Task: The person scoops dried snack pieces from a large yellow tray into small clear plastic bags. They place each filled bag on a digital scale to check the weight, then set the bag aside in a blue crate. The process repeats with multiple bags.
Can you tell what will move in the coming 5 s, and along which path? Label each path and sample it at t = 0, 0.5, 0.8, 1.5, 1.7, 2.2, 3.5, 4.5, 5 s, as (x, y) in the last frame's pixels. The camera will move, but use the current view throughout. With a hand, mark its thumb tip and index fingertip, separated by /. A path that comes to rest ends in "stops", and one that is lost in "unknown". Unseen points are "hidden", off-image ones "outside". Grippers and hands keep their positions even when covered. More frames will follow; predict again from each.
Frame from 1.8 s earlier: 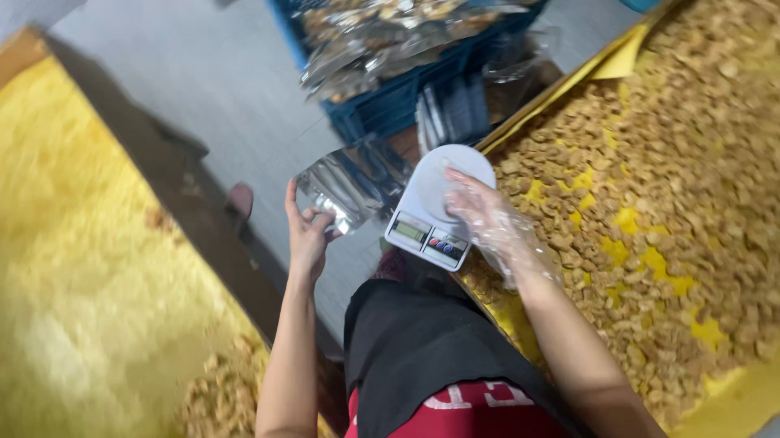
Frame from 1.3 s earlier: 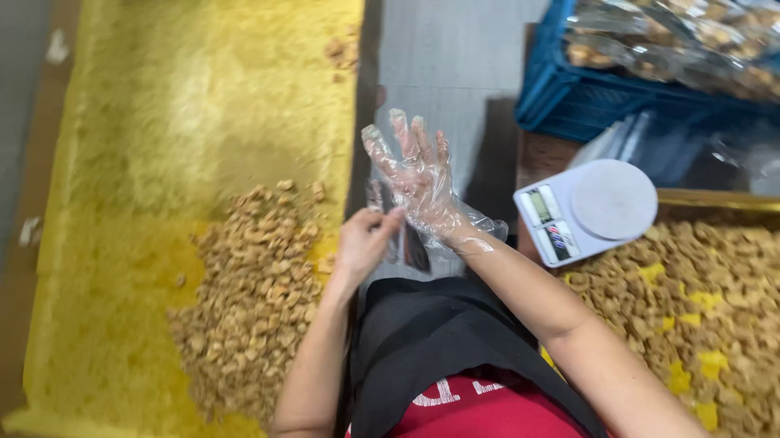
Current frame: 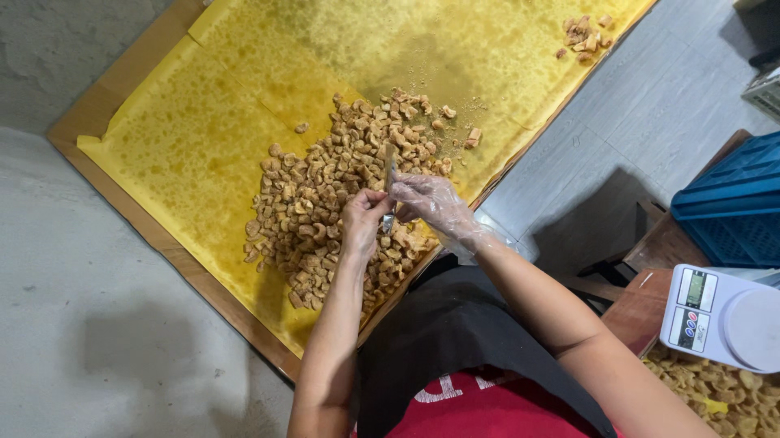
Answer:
clear plastic pouch: (390, 185) (395, 183) (389, 173) (394, 204) (399, 206) (407, 205) (415, 198) (398, 194) (387, 184)
left hand: (390, 198)/(389, 198) (397, 202)/(393, 200) (383, 200)/(377, 190) (400, 218)/(394, 217) (404, 221)/(400, 217) (411, 225)/(409, 220) (406, 213)/(410, 208) (383, 222)/(383, 199) (363, 220)/(353, 189)
right hand: (395, 192)/(389, 180) (400, 187)/(392, 184) (395, 198)/(385, 186) (397, 208)/(394, 203) (401, 206)/(398, 206) (408, 207)/(406, 207) (414, 210)/(409, 211) (396, 217)/(392, 214) (377, 195)/(373, 186)

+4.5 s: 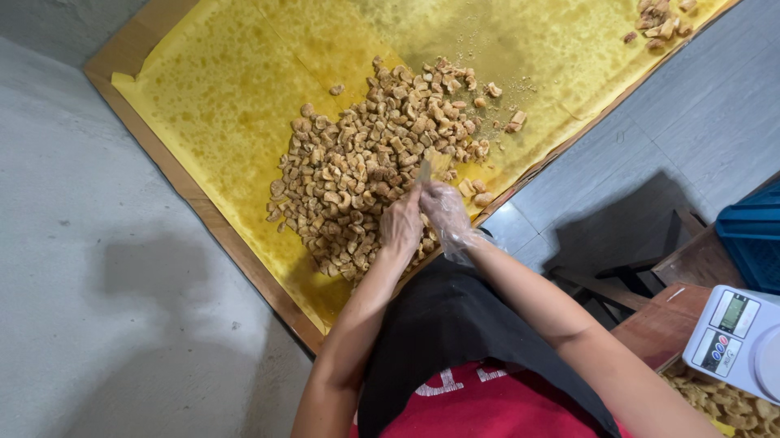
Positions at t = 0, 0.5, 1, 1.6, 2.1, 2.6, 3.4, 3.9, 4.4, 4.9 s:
clear plastic pouch: (430, 173) (422, 161) (394, 166) (399, 168) (406, 174) (407, 179) (410, 173) (410, 172) (410, 175) (407, 184)
left hand: (410, 200)/(414, 175) (392, 195)/(386, 162) (340, 184)/(338, 177) (339, 174)/(334, 170) (357, 182)/(357, 178) (364, 183)/(349, 158) (347, 185)/(349, 174) (355, 183)/(357, 174) (359, 183)/(361, 174) (351, 180)/(356, 182)
right hand: (424, 197)/(420, 193) (411, 172)/(408, 162) (452, 173)/(440, 157) (440, 179)/(436, 181) (439, 181)/(434, 179) (441, 187)/(431, 182) (452, 180)/(448, 176) (448, 181)/(443, 175) (449, 186)/(443, 180) (459, 185)/(453, 181)

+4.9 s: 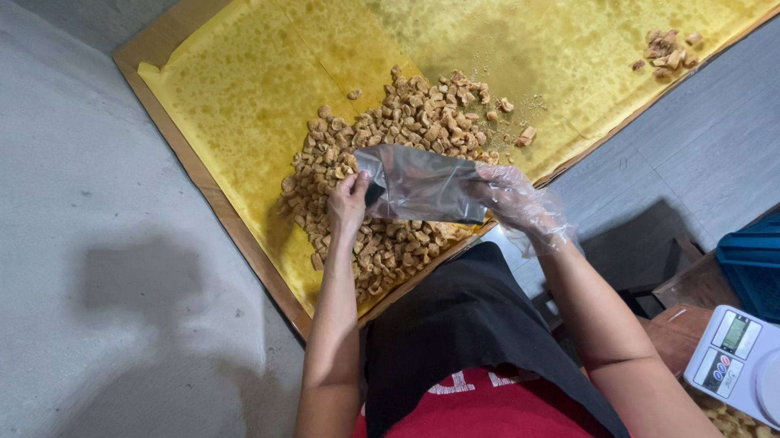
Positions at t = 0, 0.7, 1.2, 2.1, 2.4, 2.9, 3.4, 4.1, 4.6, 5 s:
clear plastic pouch: (419, 185) (412, 129) (277, 172) (307, 189) (354, 169) (401, 139) (406, 141) (355, 171) (353, 169) (352, 156)
handful of dried snack pieces: hidden hidden hidden (376, 173) (383, 118) (407, 97) hidden hidden hidden hidden
left hand: (364, 178)/(367, 182) (392, 154)/(408, 144) (265, 195)/(252, 152) (299, 212)/(282, 177) (367, 184)/(343, 149) (426, 154)/(381, 121) (424, 158)/(384, 125) (353, 187)/(339, 154) (347, 188)/(333, 158) (353, 180)/(329, 144)
right hand: (471, 187)/(465, 184) (411, 130)/(413, 134) (353, 212)/(325, 169) (381, 190)/(363, 186) (385, 112)/(379, 92) (419, 72)/(409, 74) (414, 73)/(424, 43) (414, 117)/(440, 88) (417, 163)/(400, 141) (413, 159)/(396, 139)

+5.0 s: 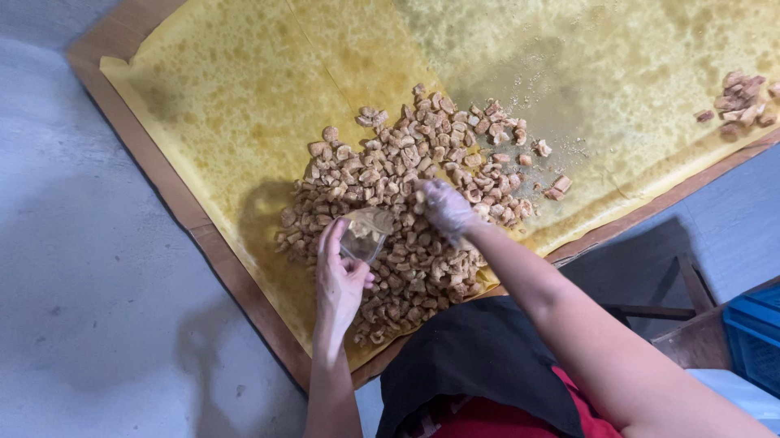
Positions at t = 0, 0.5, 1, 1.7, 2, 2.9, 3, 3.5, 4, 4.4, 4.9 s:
clear plastic pouch: (364, 234) (442, 215) (458, 220) (420, 244) (404, 238) (395, 227) (394, 227) (421, 225) (445, 237) (425, 252) (404, 262)
handful of dried snack pieces: (427, 197) (486, 207) (481, 237) hidden hidden hidden hidden hidden hidden hidden hidden
handful of dried snack pieces: hidden hidden hidden hidden hidden (450, 168) (454, 171) (497, 183) (469, 246) hidden hidden
handful of dried snack pieces: hidden hidden hidden hidden hidden hidden hidden hidden hidden (575, 204) (556, 190)
left hand: (364, 263)/(339, 218) (451, 232)/(419, 191) (461, 237)/(437, 199) (409, 255)/(404, 210) (389, 266)/(383, 221) (382, 254)/(377, 212) (378, 254)/(374, 212) (416, 243)/(410, 199) (448, 252)/(437, 210) (415, 273)/(418, 227) (387, 280)/(388, 240)
right hand: (430, 213)/(412, 184) (468, 218)/(462, 188) (534, 205)/(520, 168) (572, 153)/(579, 146) (541, 155)/(551, 143) (458, 181)/(444, 160) (459, 185)/(447, 174) (492, 191)/(492, 160) (492, 238)/(462, 218) (623, 180)/(621, 175) (570, 194)/(572, 184)

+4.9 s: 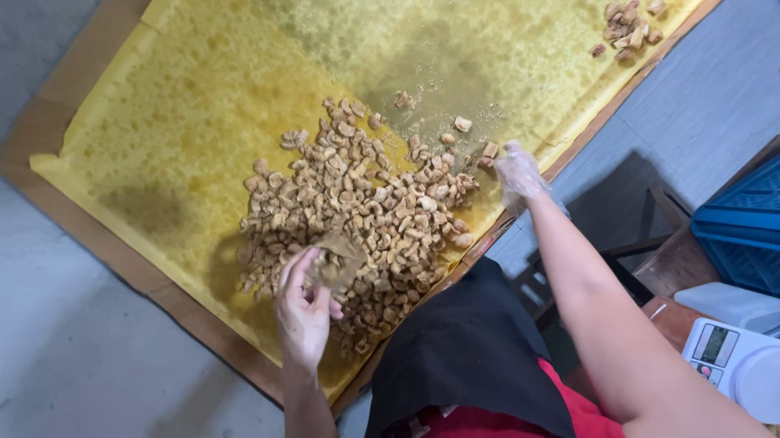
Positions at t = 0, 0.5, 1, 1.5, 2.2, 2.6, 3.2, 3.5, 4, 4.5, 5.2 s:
clear plastic pouch: (334, 262) (346, 244) (364, 216) (381, 236) (402, 256) (544, 284) outside outside outside outside outside
handful of dried snack pieces: (490, 156) (464, 121) (431, 165) hidden hidden hidden hidden hidden hidden hidden hidden
left hand: (322, 283)/(313, 245) (332, 267)/(325, 231) (356, 240)/(346, 198) (371, 248)/(365, 210) (389, 270)/(398, 233) (529, 293)/(558, 267) outside outside outside outside outside
right hand: (502, 156)/(502, 146) (465, 120)/(462, 118) (425, 183)/(410, 160) (503, 189)/(505, 158) (568, 277)/(568, 261) (650, 329)/(655, 315) outside outside outside outside/(694, 436) outside

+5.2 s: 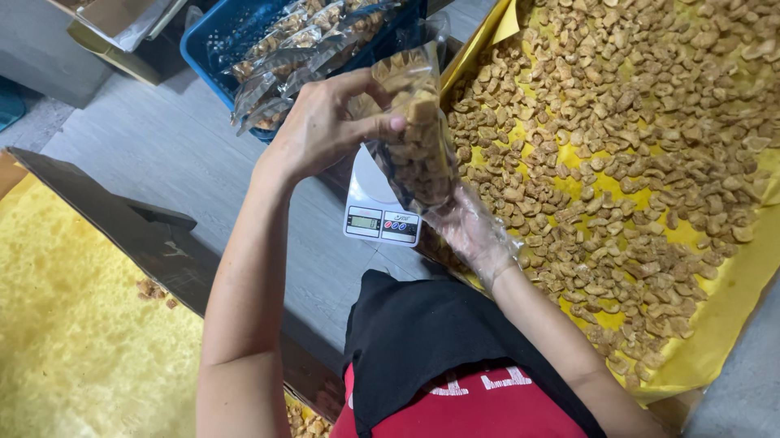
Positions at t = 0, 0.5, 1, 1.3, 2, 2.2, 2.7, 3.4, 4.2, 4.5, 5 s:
clear plastic pouch: (412, 134) (409, 229) (415, 245) (416, 249) (445, 249) (433, 251) outside (325, 40) (325, 40) hidden hidden
clear plastic pouch: hidden hidden hidden hidden hidden hidden (380, 101) (380, 101) (384, 125) (329, 145) (287, 296)
left hand: (392, 125)/(372, 115) (393, 179)/(380, 184) (397, 189)/(393, 168) (414, 174)/(406, 174) (401, 202)/(387, 197) (408, 205)/(426, 190) outside (344, 98)/(339, 110) (364, 138)/(361, 143) (314, 174)/(318, 177) (314, 321)/(315, 322)
right hand: (453, 180)/(435, 169) (430, 192)/(419, 183) (418, 176)/(404, 170) (420, 178)/(415, 177) (462, 182)/(454, 181) (444, 190)/(433, 185) (476, 158)/(471, 149) (459, 153)/(459, 155) (469, 172)/(467, 172) (447, 176)/(445, 174) (301, 322)/(296, 314)

